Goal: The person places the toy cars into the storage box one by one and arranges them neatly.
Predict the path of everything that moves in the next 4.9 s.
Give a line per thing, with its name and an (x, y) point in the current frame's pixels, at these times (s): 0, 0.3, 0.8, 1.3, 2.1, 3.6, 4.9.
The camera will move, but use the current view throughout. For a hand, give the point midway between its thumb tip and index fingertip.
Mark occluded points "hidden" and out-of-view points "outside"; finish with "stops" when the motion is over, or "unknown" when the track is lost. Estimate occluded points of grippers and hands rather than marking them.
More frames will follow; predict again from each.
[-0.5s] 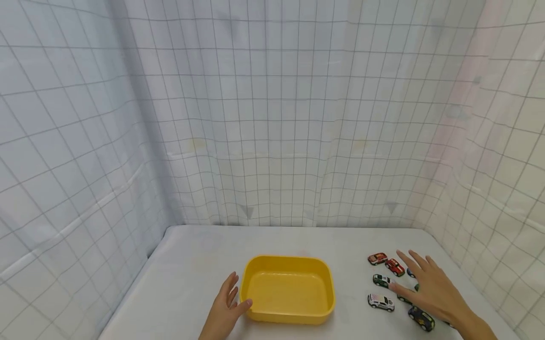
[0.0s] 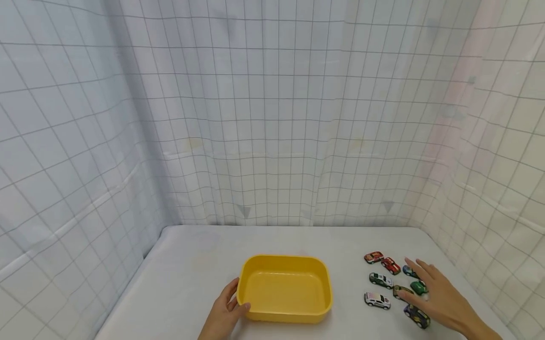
green camouflage toy car: hidden (437, 307) (437, 307) (438, 310) (437, 299) (363, 256) (296, 255)
right hand: (394, 275) (405, 280) (420, 299) (425, 314) (425, 301) (351, 257) (286, 258)

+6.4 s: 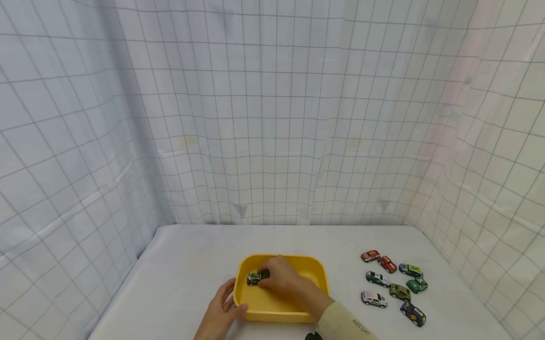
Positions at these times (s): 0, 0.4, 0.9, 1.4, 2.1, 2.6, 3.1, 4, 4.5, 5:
right hand: (248, 280) (249, 279) (252, 273) (260, 268) (272, 265) (285, 263) (302, 261) (332, 265) (351, 272) (366, 279)

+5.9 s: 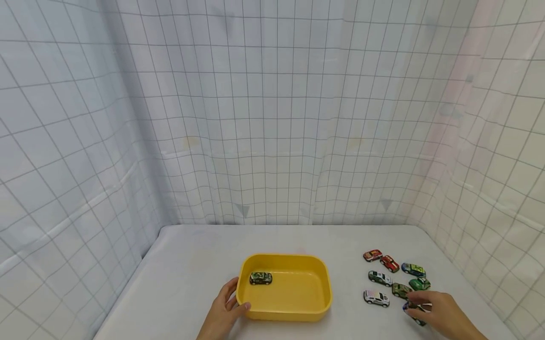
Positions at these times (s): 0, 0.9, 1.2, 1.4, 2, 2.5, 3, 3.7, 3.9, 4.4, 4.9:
dark blue toy car with yellow markings: (415, 313) (418, 313) (418, 310) (417, 304) (401, 284) (378, 275) (353, 266) (323, 260) (316, 260) (300, 264) (289, 270)
right hand: (394, 305) (405, 315) (404, 312) (402, 305) (388, 284) (364, 276) (340, 267) (310, 262) (303, 262) (288, 267) (278, 271)

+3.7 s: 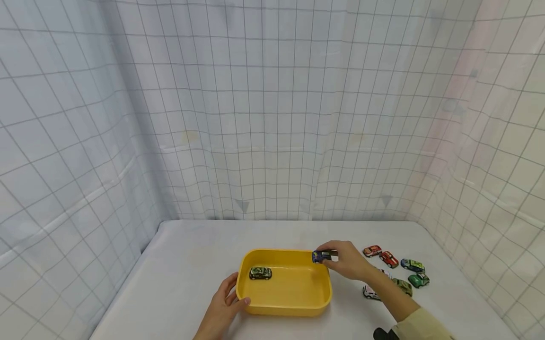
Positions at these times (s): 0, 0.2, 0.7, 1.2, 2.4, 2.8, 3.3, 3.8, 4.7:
dark blue toy car with yellow markings: (323, 256) (315, 256) (299, 260) (289, 266) (283, 272) stops
right hand: (310, 258) (303, 258) (288, 263) (277, 267) (272, 273) (273, 271) (276, 268) (283, 263) (298, 261)

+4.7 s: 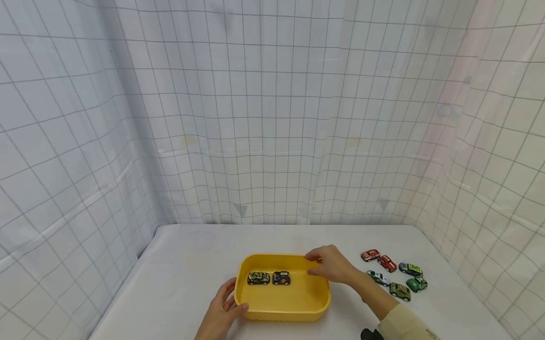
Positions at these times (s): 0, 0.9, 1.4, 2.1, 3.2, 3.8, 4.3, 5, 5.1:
white and pink toy car: (375, 297) (375, 297) (375, 297) (375, 297) (372, 296) (370, 289) (365, 278) (344, 261) (341, 259)
right hand: (297, 265) (319, 265) (335, 269) (355, 283) (361, 297) (358, 290) (352, 280) (333, 264) (330, 263)

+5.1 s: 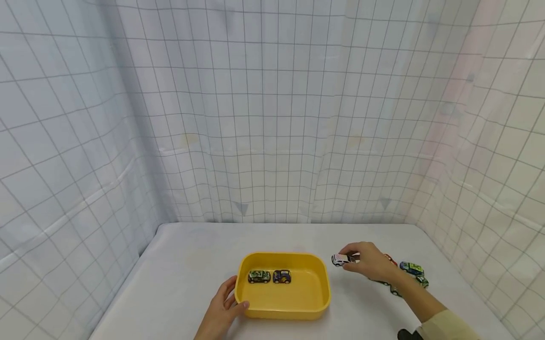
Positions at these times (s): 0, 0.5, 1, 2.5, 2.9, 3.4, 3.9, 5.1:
white and pink toy car: (341, 259) (323, 258) (308, 262) (299, 275) (300, 276) stops
right hand: (330, 262) (312, 261) (298, 265) (290, 275) (288, 274) (288, 270) (293, 267) (310, 264)

